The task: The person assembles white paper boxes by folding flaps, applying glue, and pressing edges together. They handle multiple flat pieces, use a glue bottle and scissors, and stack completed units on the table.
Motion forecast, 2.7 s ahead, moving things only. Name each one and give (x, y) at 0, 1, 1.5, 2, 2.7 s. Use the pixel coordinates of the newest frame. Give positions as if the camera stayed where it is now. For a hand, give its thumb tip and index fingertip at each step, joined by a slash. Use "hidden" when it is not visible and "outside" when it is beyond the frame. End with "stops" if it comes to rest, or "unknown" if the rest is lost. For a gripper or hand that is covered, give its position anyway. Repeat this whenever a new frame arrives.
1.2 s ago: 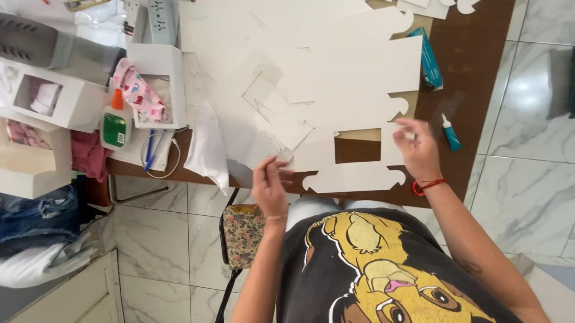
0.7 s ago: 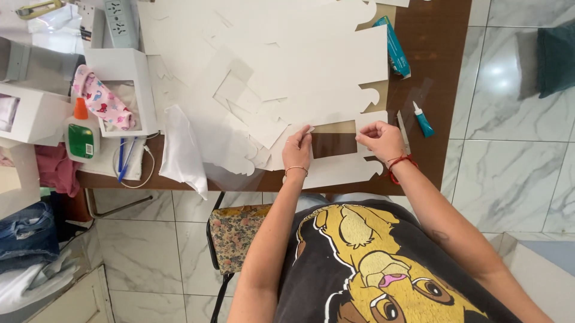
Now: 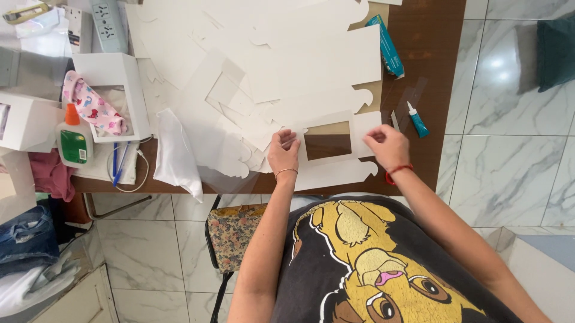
red-handled scissors: (396, 128) (419, 162) (401, 127) (388, 147) (349, 170)
clear plastic sheet: (329, 136) (323, 122) (337, 114) (290, 101) (283, 101)
left hand: (298, 142)/(289, 132) (306, 134)/(304, 129) (338, 141)/(327, 107) (276, 125)/(265, 123) (276, 138)/(264, 136)
right hand: (364, 138)/(368, 135) (406, 186)/(418, 175) (371, 153)/(391, 143) (369, 177)/(377, 166) (347, 205)/(344, 187)

